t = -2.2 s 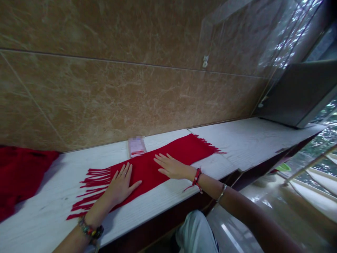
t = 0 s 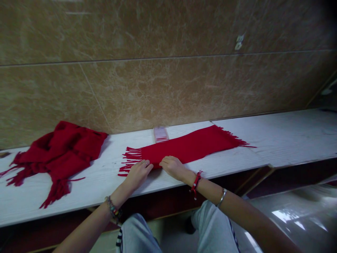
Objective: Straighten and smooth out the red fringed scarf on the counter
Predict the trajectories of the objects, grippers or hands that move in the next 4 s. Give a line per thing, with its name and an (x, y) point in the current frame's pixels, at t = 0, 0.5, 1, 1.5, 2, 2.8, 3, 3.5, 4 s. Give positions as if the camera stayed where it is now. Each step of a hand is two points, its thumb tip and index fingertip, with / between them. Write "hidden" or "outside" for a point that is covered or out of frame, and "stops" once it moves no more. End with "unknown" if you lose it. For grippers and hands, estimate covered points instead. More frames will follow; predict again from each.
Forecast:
left hand: (147, 168)/(151, 169) (141, 174)/(149, 175) (150, 167)/(155, 165) (144, 159)/(149, 154) (147, 154)/(149, 151) (152, 152)/(149, 145) (157, 163)/(157, 153) (148, 174)/(152, 165) (145, 170)/(150, 168)

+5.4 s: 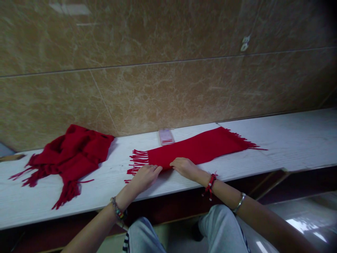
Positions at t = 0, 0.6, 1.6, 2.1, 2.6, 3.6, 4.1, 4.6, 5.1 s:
red fringed scarf: (188, 150) (187, 151) (188, 151) (186, 150) (186, 149) (185, 149) (186, 150) (182, 150) (182, 154)
left hand: (157, 175)/(159, 172) (156, 177)/(157, 179) (154, 187)/(160, 184) (153, 186)/(160, 184) (153, 186)/(160, 184) (153, 186)/(159, 184) (156, 184)/(162, 181) (168, 163)/(168, 154) (167, 164)/(162, 152)
right hand: (173, 167)/(170, 168) (178, 173)/(175, 173) (172, 168)/(161, 171) (168, 165)/(158, 167) (162, 160)/(152, 162) (169, 159)/(161, 158) (170, 165)/(165, 156) (176, 165)/(170, 156) (202, 144)/(199, 137)

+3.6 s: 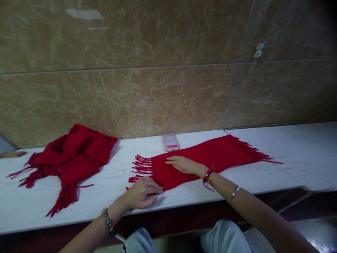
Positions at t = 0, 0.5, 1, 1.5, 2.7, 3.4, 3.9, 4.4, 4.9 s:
red fringed scarf: (193, 157) (194, 158) (190, 157) (188, 162) (189, 160) (189, 159) (189, 159) (195, 154) (230, 143)
left hand: (158, 197)/(165, 195) (161, 195)/(167, 191) (174, 171)/(174, 161) (172, 172)/(167, 158) (160, 156)/(159, 156) (170, 151)/(170, 152) (177, 149)/(177, 150) (184, 139)/(182, 142) (229, 118)/(224, 121)
right hand: (174, 166)/(166, 164) (176, 174)/(170, 163) (182, 174)/(176, 164) (211, 152)/(207, 144) (184, 181)/(180, 179) (192, 178)/(191, 178) (195, 178)/(195, 179) (206, 166)/(204, 167) (265, 140)/(254, 134)

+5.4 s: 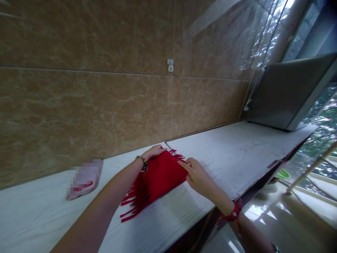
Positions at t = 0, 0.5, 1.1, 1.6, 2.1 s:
red fringed scarf: (159, 176) (145, 185) (53, 248) outside outside
left hand: (167, 149)/(164, 152) (148, 169)/(146, 163) (69, 215)/(72, 205) (14, 249)/(24, 244) outside/(3, 207)
right hand: (186, 175)/(176, 162) (156, 208)/(153, 179) outside (47, 225)/(51, 199) (36, 205)/(30, 194)

